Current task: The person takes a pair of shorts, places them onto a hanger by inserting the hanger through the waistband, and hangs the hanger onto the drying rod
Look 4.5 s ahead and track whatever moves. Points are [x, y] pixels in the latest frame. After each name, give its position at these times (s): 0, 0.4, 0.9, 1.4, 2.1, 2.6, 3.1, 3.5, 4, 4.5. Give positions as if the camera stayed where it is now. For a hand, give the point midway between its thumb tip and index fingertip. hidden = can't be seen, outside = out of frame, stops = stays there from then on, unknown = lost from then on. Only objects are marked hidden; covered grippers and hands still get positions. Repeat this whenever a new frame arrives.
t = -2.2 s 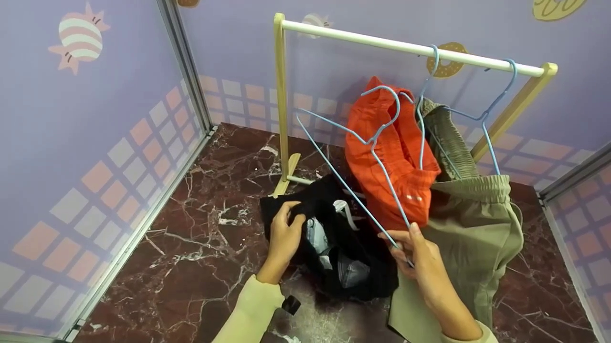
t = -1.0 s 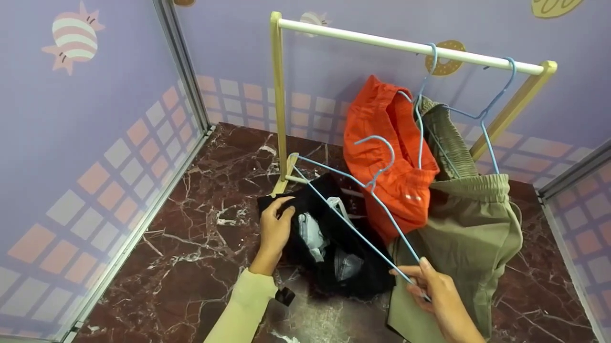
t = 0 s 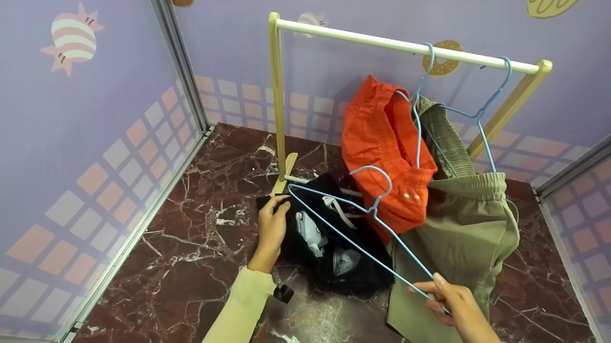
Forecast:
light blue wire hanger: [372, 214] [375, 221] [377, 224] [367, 231] [355, 229] [351, 226] [343, 226] [336, 227] [328, 228] [323, 229]
black shorts: [326, 238] [325, 238] [325, 237] [327, 240] [328, 244] [329, 245] [329, 248] [329, 249] stops
left hand: [287, 195] [286, 194] [287, 195] [294, 198] [302, 203] [308, 206] [312, 210] [316, 212] [321, 218] [327, 221]
right hand: [419, 276] [429, 279] [440, 278] [434, 279] [421, 276] [415, 274] [406, 274] [400, 272] [394, 271] [390, 270]

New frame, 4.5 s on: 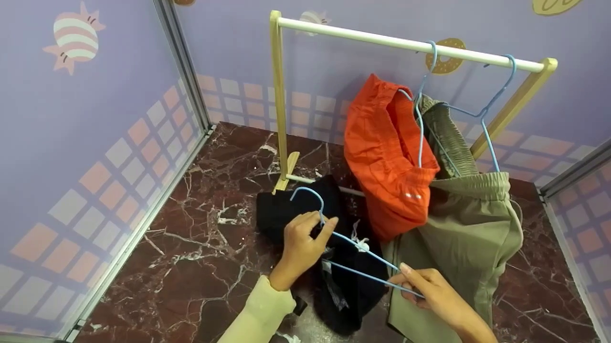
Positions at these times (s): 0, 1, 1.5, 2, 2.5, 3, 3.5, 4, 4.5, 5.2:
light blue wire hanger: [325, 229] [314, 221] [313, 220] [303, 215] [300, 215] [302, 218] [305, 221] [311, 225] [319, 229] [312, 223]
black shorts: [330, 253] [327, 248] [326, 248] [328, 248] [331, 251] [338, 257] [340, 260] [342, 261] [338, 262] [334, 261]
left hand: [328, 221] [314, 210] [311, 210] [302, 206] [298, 206] [303, 210] [304, 214] [307, 219] [314, 224] [309, 219]
right hand: [391, 270] [374, 270] [359, 278] [372, 276] [389, 268] [409, 259] [419, 255] [422, 254] [415, 254] [408, 250]

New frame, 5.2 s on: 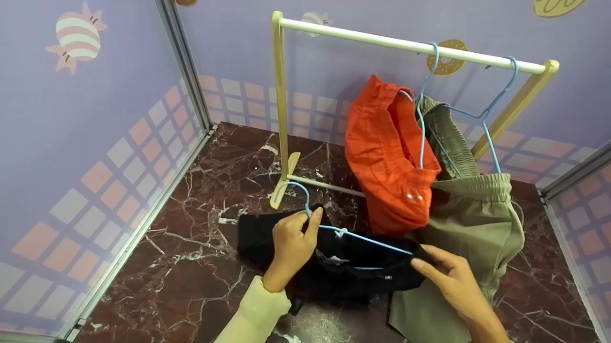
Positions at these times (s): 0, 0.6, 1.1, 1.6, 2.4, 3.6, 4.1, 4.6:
light blue wire hanger: [313, 224] [322, 227] [330, 224] [348, 219] [364, 217] [375, 220] stops
black shorts: [335, 262] [335, 262] [337, 264] [346, 262] [354, 256] [355, 258] stops
left hand: [310, 219] [317, 222] [326, 221] [321, 215] [299, 206] [299, 208] [302, 208] [295, 207]
right hand: [409, 251] [401, 252] [410, 250] [428, 248] [440, 251] [437, 254] [427, 255] [427, 256]

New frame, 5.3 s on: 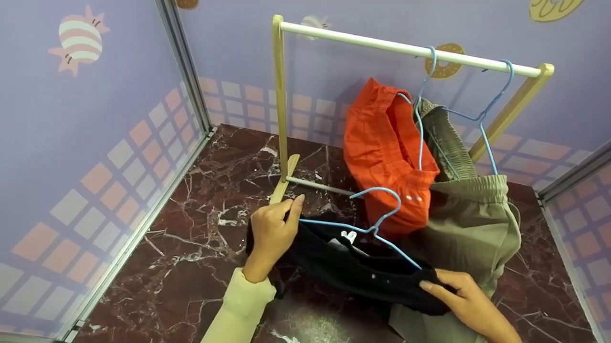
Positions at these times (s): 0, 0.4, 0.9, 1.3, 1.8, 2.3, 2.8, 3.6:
light blue wire hanger: [372, 232] [372, 227] [391, 211] [406, 182] [395, 157] [388, 128] [373, 103] hidden
black shorts: [350, 267] [356, 275] [369, 267] [373, 247] [367, 230] [361, 209] [353, 187] hidden
left hand: [290, 207] [294, 205] [302, 186] [317, 196] [324, 209] [328, 223] [329, 229] unknown
right hand: [416, 276] [425, 279] [440, 273] [441, 260] [420, 240] [405, 208] [386, 178] unknown

